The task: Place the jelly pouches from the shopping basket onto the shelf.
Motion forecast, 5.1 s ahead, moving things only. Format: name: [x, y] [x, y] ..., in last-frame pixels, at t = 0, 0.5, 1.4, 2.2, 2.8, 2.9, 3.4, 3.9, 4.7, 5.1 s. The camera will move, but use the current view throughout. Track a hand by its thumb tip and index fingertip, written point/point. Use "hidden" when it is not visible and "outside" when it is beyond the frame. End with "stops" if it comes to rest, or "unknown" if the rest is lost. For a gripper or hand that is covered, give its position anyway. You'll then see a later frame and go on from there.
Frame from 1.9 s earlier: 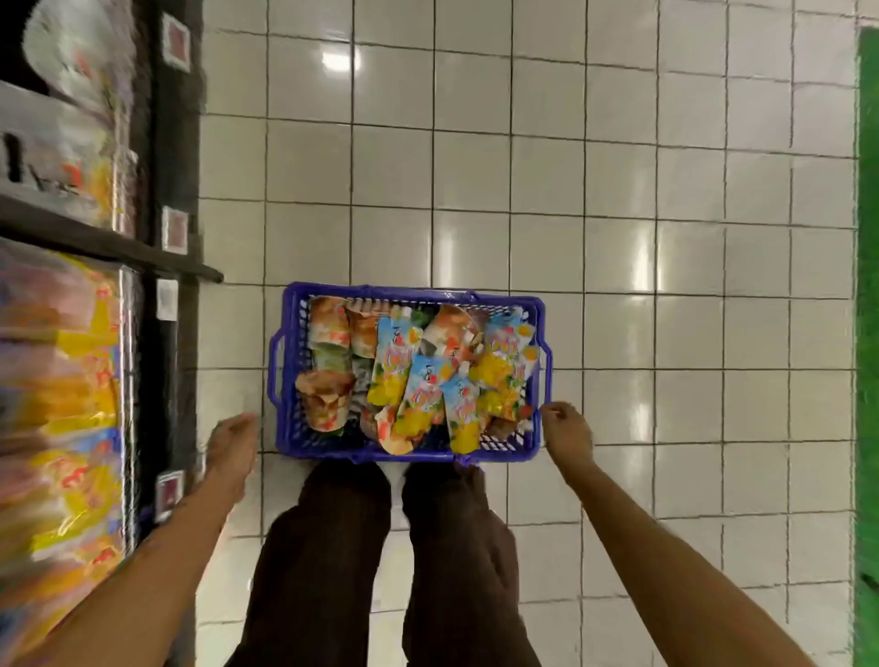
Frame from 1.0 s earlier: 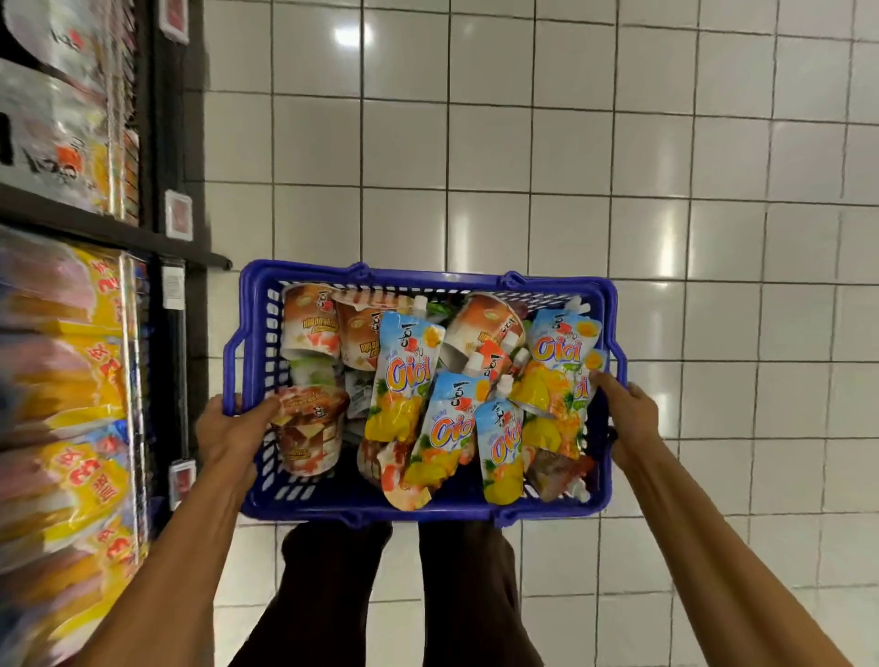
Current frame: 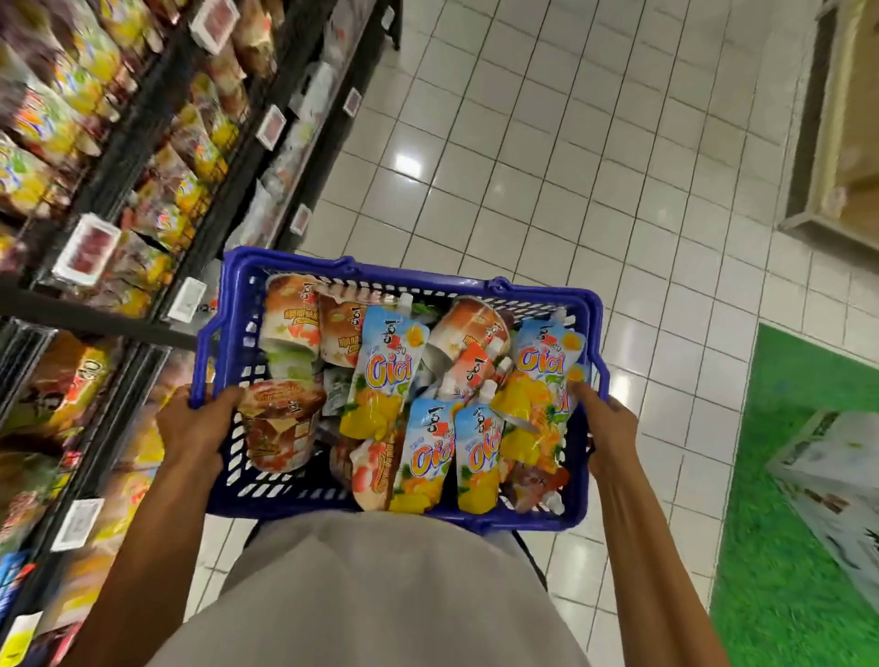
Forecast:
blue plastic shopping basket: [402, 389] [427, 239] [393, 262] [367, 272] stops
blue and yellow jelly pouch: [382, 374] [396, 229] [376, 269] [354, 280] [350, 273] [343, 264] [165, 57] hidden hidden hidden
blue and yellow jelly pouch: [537, 369] [507, 154] [393, 195] [369, 216] [370, 211] [357, 200] outside hidden hidden hidden
blue and yellow jelly pouch: [426, 455] [471, 256] [421, 252] [390, 264] stops
blue and yellow jelly pouch: [478, 457] [509, 231] [426, 231] [395, 247] stops
blue and yellow jelly pouch: [533, 435] [535, 199] [424, 205] [397, 226] [389, 223] [388, 222] stops
orange peach jelly pouch: [468, 373] [457, 183] [384, 225] [361, 242] [361, 240] hidden hidden hidden hidden hidden
left hand: [244, 387]/[228, 381] [301, 301]/[285, 306] [361, 338]/[364, 342] [346, 325]/[339, 335] [351, 271]/[353, 273] [343, 261]/[343, 267] [191, 15]/[172, 75] unknown
right hand: [570, 383]/[577, 396] [538, 145]/[549, 153] [404, 181]/[414, 181] [385, 199]/[388, 187] [369, 216]/[371, 213] [363, 207]/[361, 206] outside unknown

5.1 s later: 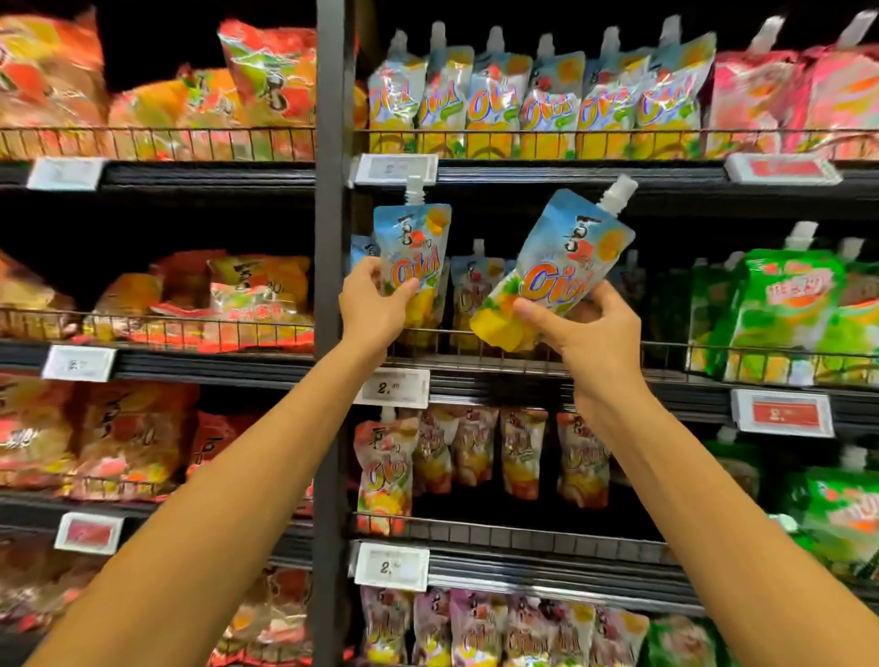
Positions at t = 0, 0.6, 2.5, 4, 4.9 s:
blue and yellow jelly pouch: [412, 268] [418, 291] hidden hidden [411, 299]
blue and yellow jelly pouch: [554, 271] [482, 281] hidden hidden [465, 294]
blue and yellow jelly pouch: outside outside outside outside [514, 485]
blue and yellow jelly pouch: outside outside outside outside [659, 504]
left hand: [413, 279]/[397, 274] [405, 293]/[383, 270] outside outside [533, 476]/[518, 454]
right hand: [511, 304]/[547, 275] [456, 304]/[501, 272] outside outside [657, 496]/[630, 468]

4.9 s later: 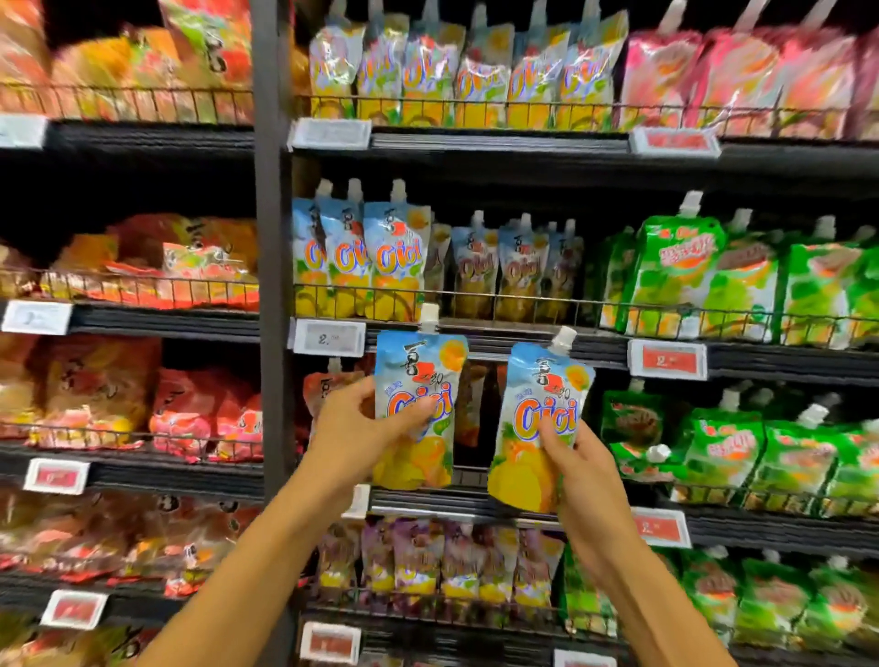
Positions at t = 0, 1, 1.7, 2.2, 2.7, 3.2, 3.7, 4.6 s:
blue and yellow jelly pouch: [416, 410] [443, 261] [436, 252] stops
blue and yellow jelly pouch: [538, 426] [549, 303] [491, 258] [491, 246] stops
left hand: [434, 404]/[426, 388] [458, 251]/[426, 253] [424, 285]/[412, 261] [467, 395]/[467, 385] outside outside outside outside
right hand: [540, 421]/[527, 402] [547, 309]/[558, 285] [502, 250]/[500, 267] [548, 314]/[537, 294] outside outside outside outside

